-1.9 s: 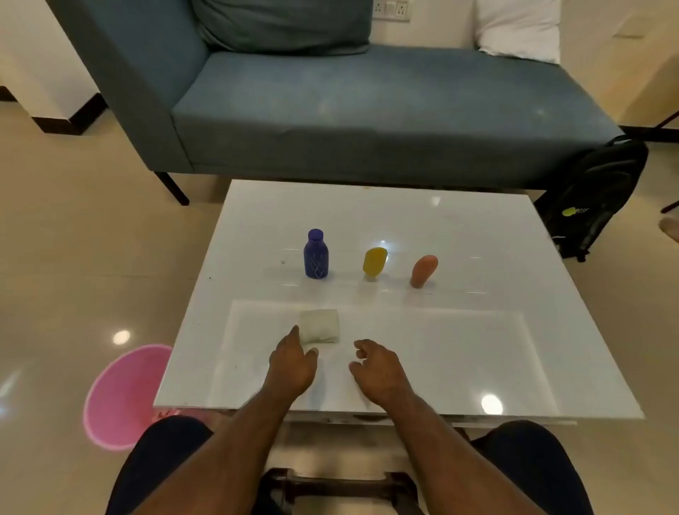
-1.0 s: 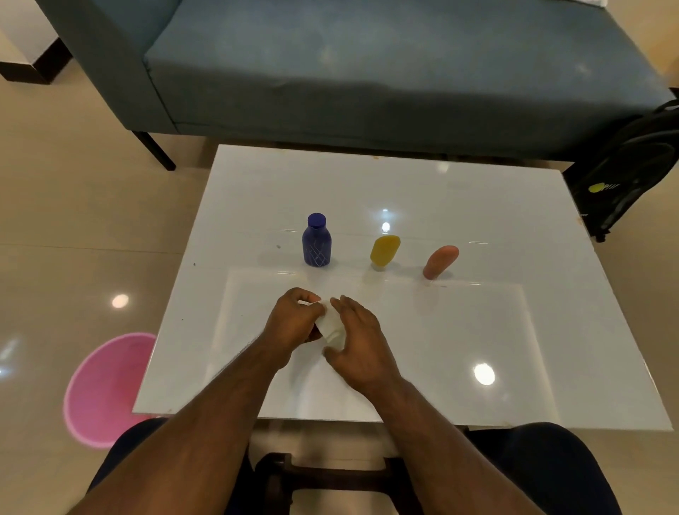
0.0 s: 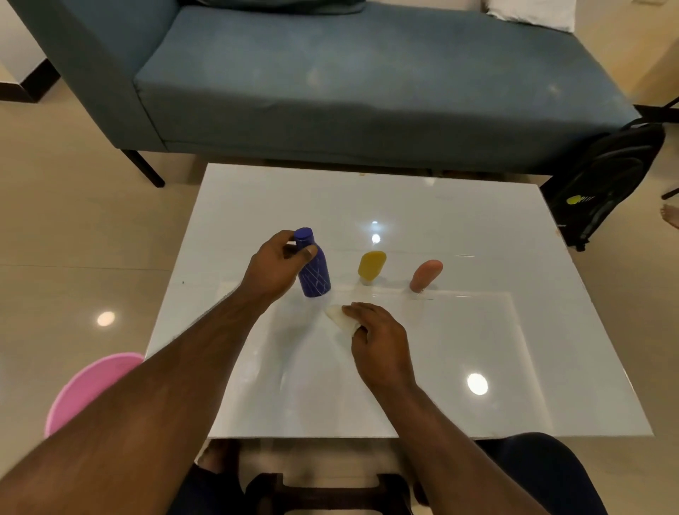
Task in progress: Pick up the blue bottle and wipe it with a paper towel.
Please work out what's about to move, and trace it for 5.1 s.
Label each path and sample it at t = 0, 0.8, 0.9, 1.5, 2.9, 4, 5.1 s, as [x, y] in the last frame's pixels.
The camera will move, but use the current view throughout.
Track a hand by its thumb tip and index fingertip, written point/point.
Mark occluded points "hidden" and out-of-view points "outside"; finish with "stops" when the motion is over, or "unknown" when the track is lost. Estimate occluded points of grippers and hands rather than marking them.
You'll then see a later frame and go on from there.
blue plastic bottle: [312, 265] [310, 458] [310, 462] [303, 458] [304, 439] [303, 439] [291, 415]
folded white paper towel: [342, 319] [333, 406] [317, 420] [299, 461] [318, 449] [302, 442] outside
left hand: [309, 249]/[302, 241] [300, 429]/[333, 430] [302, 436]/[332, 435] [274, 430]/[332, 436] [267, 413]/[327, 423] [264, 413]/[328, 421] [264, 402]/[316, 411]
right hand: [352, 324]/[350, 305] [359, 414]/[339, 389] [345, 433]/[320, 403] [313, 491]/[290, 448] [342, 475]/[321, 430] [311, 478]/[292, 438] outside/[278, 510]

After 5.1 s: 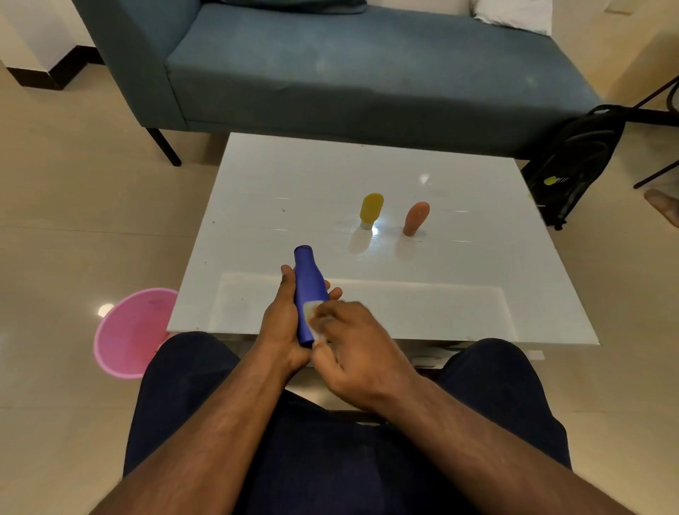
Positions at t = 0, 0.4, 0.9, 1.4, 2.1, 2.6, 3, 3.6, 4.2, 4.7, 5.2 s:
blue plastic bottle: [310, 295] [307, 295] [304, 296] [312, 300] [318, 298] [321, 298] [317, 306] [320, 307] [322, 310] [315, 302] [312, 296]
folded white paper towel: [313, 317] [306, 320] [310, 324] [321, 297] [318, 314] [310, 324] [307, 299] [308, 304] [321, 272] [319, 295] [319, 308]
left hand: [294, 267]/[330, 285] [290, 267]/[324, 281] [286, 268]/[315, 276] [299, 272]/[330, 284] [307, 271]/[339, 286] [290, 271]/[332, 278] [289, 272]/[335, 279] [291, 273]/[336, 281] [279, 275]/[332, 280] [301, 271]/[335, 285] [298, 271]/[329, 281]
right hand: [314, 336]/[308, 317] [317, 345]/[303, 332] [323, 335]/[312, 323] [325, 303]/[316, 297] [325, 313]/[320, 309] [323, 336]/[308, 320] [312, 314]/[304, 305] [321, 316]/[308, 304] [324, 283]/[318, 272] [321, 297]/[316, 296] [328, 318]/[317, 308]

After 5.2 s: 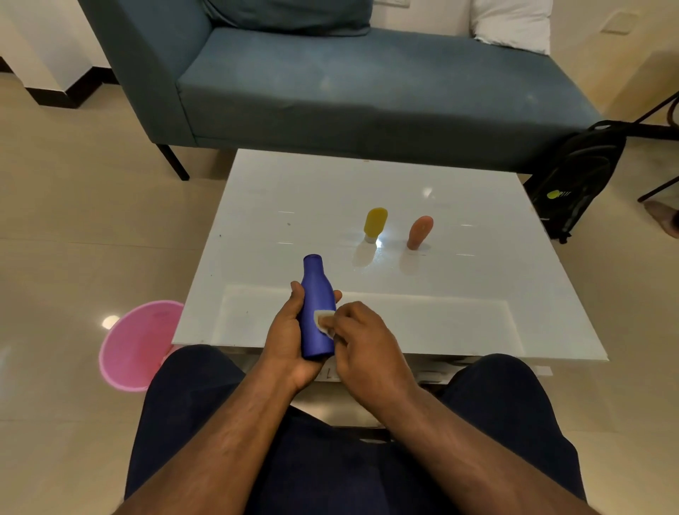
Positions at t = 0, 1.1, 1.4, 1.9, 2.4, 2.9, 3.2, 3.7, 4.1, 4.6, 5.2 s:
blue plastic bottle: [316, 309] [335, 318] [333, 319] [327, 317] [327, 315] [324, 311] [327, 313] [324, 314] [329, 321] [323, 323] [316, 324]
folded white paper towel: [324, 322] [340, 268] [336, 273] [328, 284] [324, 311] [332, 303] [333, 271] [334, 273] [337, 271] [330, 279] [310, 314]
left hand: [303, 284]/[333, 294] [320, 292]/[346, 303] [315, 291]/[345, 303] [307, 287]/[342, 299] [315, 289]/[344, 303] [315, 284]/[339, 300] [319, 287]/[339, 303] [319, 286]/[340, 306] [323, 289]/[348, 311] [324, 286]/[356, 312] [312, 289]/[346, 305]
right hand: [332, 331]/[322, 321] [344, 279]/[340, 275] [350, 288]/[339, 274] [330, 296]/[324, 293] [326, 315]/[321, 322] [338, 299]/[330, 299] [342, 277]/[333, 272] [343, 284]/[335, 275] [344, 280]/[335, 272] [338, 283]/[331, 276] [316, 325]/[306, 310]

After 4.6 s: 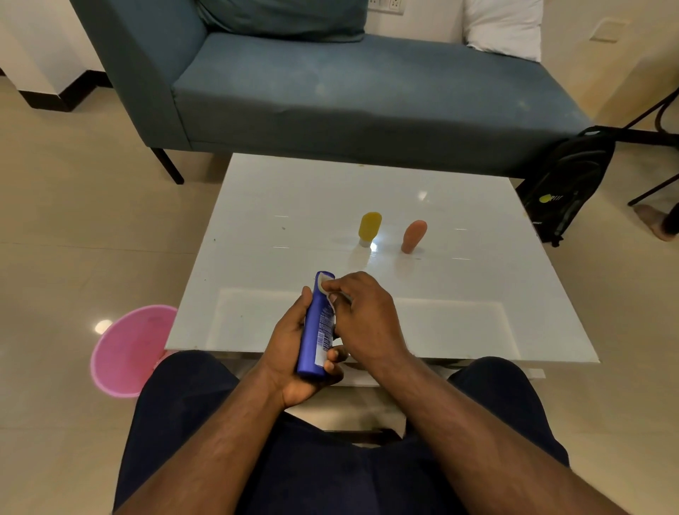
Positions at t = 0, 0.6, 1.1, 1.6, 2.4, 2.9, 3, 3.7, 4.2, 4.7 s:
folded white paper towel: [324, 285] [304, 319] [299, 323] [305, 323] [323, 301] [331, 279] [325, 294] [311, 321] [306, 316] [304, 332]
left hand: [318, 291]/[350, 317] [306, 294]/[340, 310] [286, 290]/[338, 312] [293, 289]/[343, 308] [309, 295]/[333, 310] [314, 299]/[331, 318] [311, 298]/[327, 318] [308, 292]/[332, 312] [305, 288]/[340, 309] [307, 289]/[337, 305]
right hand: [332, 288]/[325, 281] [310, 330]/[300, 316] [313, 345]/[298, 323] [315, 343]/[301, 320] [325, 301]/[322, 303] [337, 288]/[331, 281] [334, 301]/[327, 294] [322, 327]/[310, 315] [313, 324]/[304, 318] [313, 339]/[300, 325]

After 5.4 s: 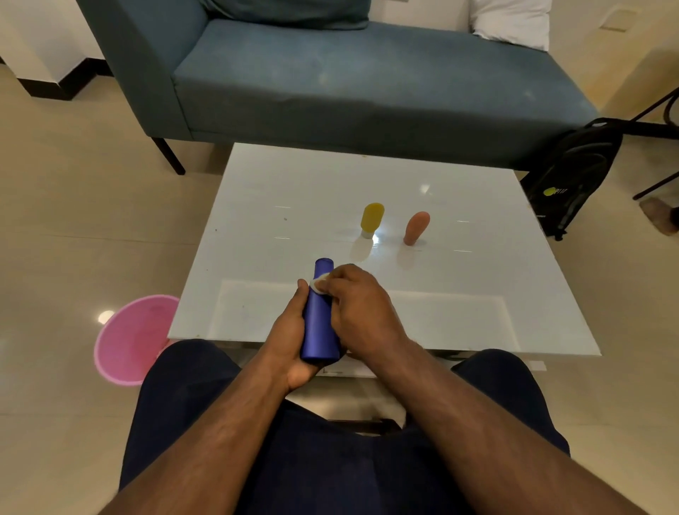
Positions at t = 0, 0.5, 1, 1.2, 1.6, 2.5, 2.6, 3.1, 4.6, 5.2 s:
blue plastic bottle: [319, 316] [315, 308] [313, 289] [307, 296] [300, 293] [289, 307] [289, 310] [289, 308] [314, 296] [316, 298]
folded white paper towel: [318, 284] [316, 311] [313, 307] [316, 325] [314, 318] [308, 317] [306, 320] [307, 325] [316, 318] [322, 307]
left hand: [311, 282]/[341, 297] [307, 283]/[337, 303] [312, 283]/[325, 290] [306, 284]/[317, 294] [308, 287]/[314, 289] [306, 293]/[306, 299] [302, 293]/[302, 299] [296, 296]/[300, 290] [309, 284]/[332, 286] [313, 286]/[333, 288]
right hand: [323, 292]/[317, 286] [317, 316]/[313, 320] [315, 311]/[309, 312] [317, 337]/[312, 335] [317, 328]/[314, 326] [319, 327]/[308, 315] [318, 333]/[305, 320] [317, 334]/[305, 331] [322, 330]/[312, 323] [326, 317]/[319, 313]

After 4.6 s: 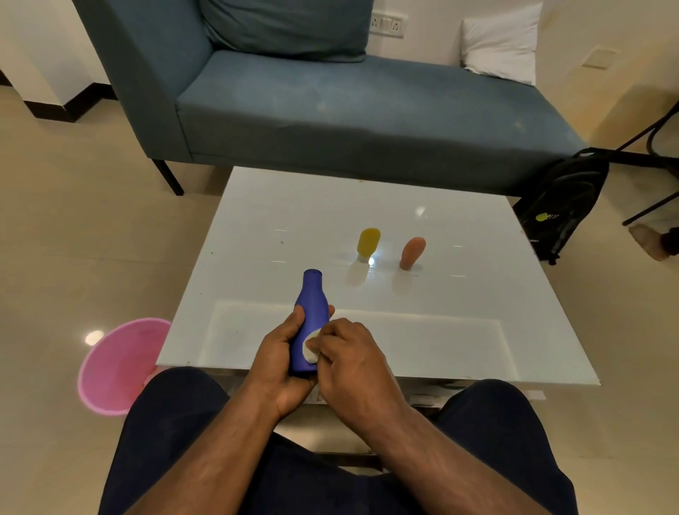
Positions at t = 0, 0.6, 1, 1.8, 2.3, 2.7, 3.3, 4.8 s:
blue plastic bottle: [310, 323] [312, 325] [315, 319] [319, 328] [319, 327] [317, 325] [327, 327] [328, 328]
folded white paper towel: [311, 346] [318, 334] [307, 348] [325, 319] [325, 319] [323, 323] [331, 302] [347, 309]
left hand: [305, 311]/[328, 312] [309, 312]/[329, 315] [302, 308]/[331, 315] [312, 312]/[338, 319] [310, 311]/[339, 319] [309, 310]/[337, 317] [319, 316]/[335, 309] [334, 341]/[334, 307]
right hand: [318, 359]/[307, 352] [322, 345]/[314, 342] [312, 361]/[303, 350] [327, 325]/[324, 325] [323, 327]/[319, 322] [324, 330]/[319, 326] [335, 308]/[331, 308] [348, 299]/[341, 297]

